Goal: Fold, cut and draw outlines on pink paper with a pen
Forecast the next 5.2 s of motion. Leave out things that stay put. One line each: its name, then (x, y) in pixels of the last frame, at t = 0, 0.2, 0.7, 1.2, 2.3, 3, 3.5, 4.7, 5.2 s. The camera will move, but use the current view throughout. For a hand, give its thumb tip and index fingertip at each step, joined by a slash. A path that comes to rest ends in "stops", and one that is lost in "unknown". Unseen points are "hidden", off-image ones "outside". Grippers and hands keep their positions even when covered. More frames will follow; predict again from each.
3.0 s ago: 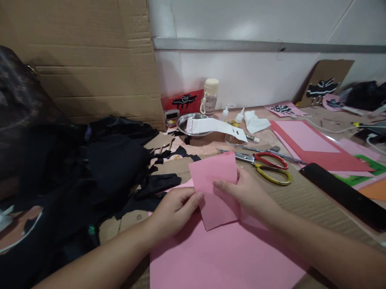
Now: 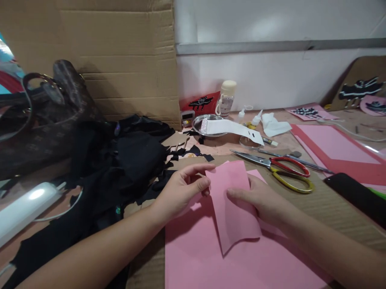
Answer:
small folded pink paper: (233, 206) (233, 206) (233, 207) (233, 207) (232, 198) stops
left hand: (218, 181)/(216, 171) (218, 181)/(216, 171) (216, 181)/(212, 172) (216, 179)/(213, 172) (216, 184)/(215, 191) (213, 181)/(208, 192) (213, 179)/(214, 166) (214, 180)/(215, 187) (217, 190)/(205, 209)
right hand: (224, 196)/(213, 175) (223, 193)/(214, 176) (224, 194)/(215, 177) (224, 195)/(213, 175) (223, 188)/(226, 177) (226, 186)/(224, 176) (224, 180)/(223, 175) stops

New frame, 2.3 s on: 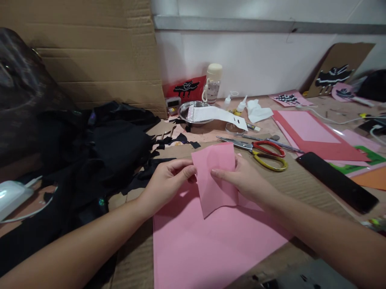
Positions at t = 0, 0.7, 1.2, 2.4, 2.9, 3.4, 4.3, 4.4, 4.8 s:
small folded pink paper: (215, 179) (215, 180) (216, 181) (217, 177) (215, 179) (213, 182) (201, 186) (203, 189) (203, 192)
left hand: (200, 167)/(199, 174) (197, 165)/(193, 176) (197, 163)/(199, 151) (197, 164)/(200, 171) (201, 174)/(190, 192) (199, 172)/(189, 191) (191, 177)/(184, 184) (190, 176)/(185, 185) (190, 176)/(185, 188)
right hand: (207, 171)/(211, 161) (209, 169)/(209, 160) (208, 164)/(208, 160) (210, 163)/(211, 159) (208, 165)/(210, 160) (207, 169)/(208, 161) (231, 267)/(198, 212) (239, 281)/(199, 227) (222, 209)/(204, 176)

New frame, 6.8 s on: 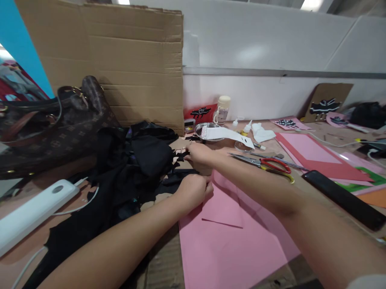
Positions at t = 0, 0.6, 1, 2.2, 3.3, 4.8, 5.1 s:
small folded pink paper: (222, 202) (223, 202) hidden (220, 197) (221, 189) (222, 205) (226, 209)
black cloth: (133, 167) (133, 167) (133, 167) (133, 167) (133, 167) (114, 156) (118, 161)
right hand: (180, 157)/(181, 151) (176, 147)/(176, 144) (179, 143)/(182, 139) (220, 178)/(224, 181) (220, 180)/(214, 186) (240, 185)/(241, 185) (243, 191)/(254, 189)

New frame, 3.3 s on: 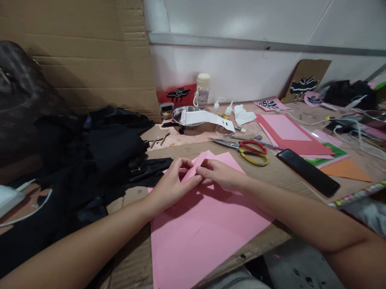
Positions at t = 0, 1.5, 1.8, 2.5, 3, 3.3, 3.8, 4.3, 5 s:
small folded pink paper: (194, 177) (194, 192) (201, 195) (196, 194) (195, 196) (194, 196) (195, 198) (198, 201) (200, 197)
black cloth: (96, 159) (71, 151) (76, 156) stops
left hand: (202, 174)/(193, 169) (122, 149)/(120, 140) unknown
right hand: (191, 168)/(189, 173) (212, 170)/(215, 170) (218, 175)/(228, 173) (211, 161)/(202, 149) (215, 164)/(198, 149) (210, 162)/(196, 150) (207, 163)/(204, 161) (218, 166)/(212, 170) (217, 155)/(210, 154)

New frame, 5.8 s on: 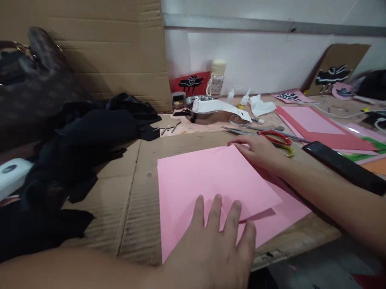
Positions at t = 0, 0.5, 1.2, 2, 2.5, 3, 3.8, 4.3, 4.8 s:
small folded pink paper: (214, 186) (214, 189) (221, 190) (219, 189) (216, 182) stops
brown cardboard template: (167, 124) (167, 124) (167, 124) (167, 124) (170, 125) (168, 123) (165, 123) (167, 131) (170, 145)
left hand: (237, 253)/(251, 224) (235, 244)/(228, 202) unknown
right hand: (233, 144)/(227, 145) (235, 138)/(228, 140) (251, 274)/(205, 227) (214, 237)/(196, 217) (214, 241)/(192, 213) (236, 229)/(202, 190) (229, 217)/(202, 192) (229, 218)/(201, 192) (229, 220)/(201, 193)

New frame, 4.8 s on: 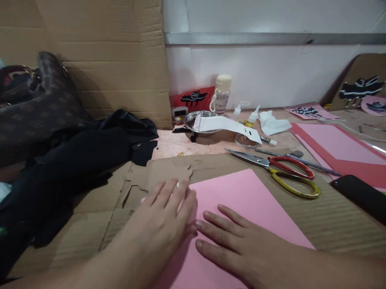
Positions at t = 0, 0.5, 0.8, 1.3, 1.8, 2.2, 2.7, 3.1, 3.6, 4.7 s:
purple pen: (311, 165) (311, 165) (311, 165) (287, 157) (248, 141) (219, 135) (219, 139) stops
left hand: (185, 223)/(197, 201) (184, 206)/(195, 188) (189, 206)/(193, 185) (192, 205)/(194, 185) (194, 210)/(209, 199) (202, 233)/(211, 209) (200, 230)/(210, 210) stops
right hand: outside/(191, 246) outside/(212, 246) (305, 149)/(291, 145) (283, 155)/(292, 157) (245, 96)/(253, 119) (216, 109)/(224, 119) (215, 110)/(223, 121) (209, 115)/(220, 122) (208, 112)/(219, 124) (207, 110)/(218, 124)

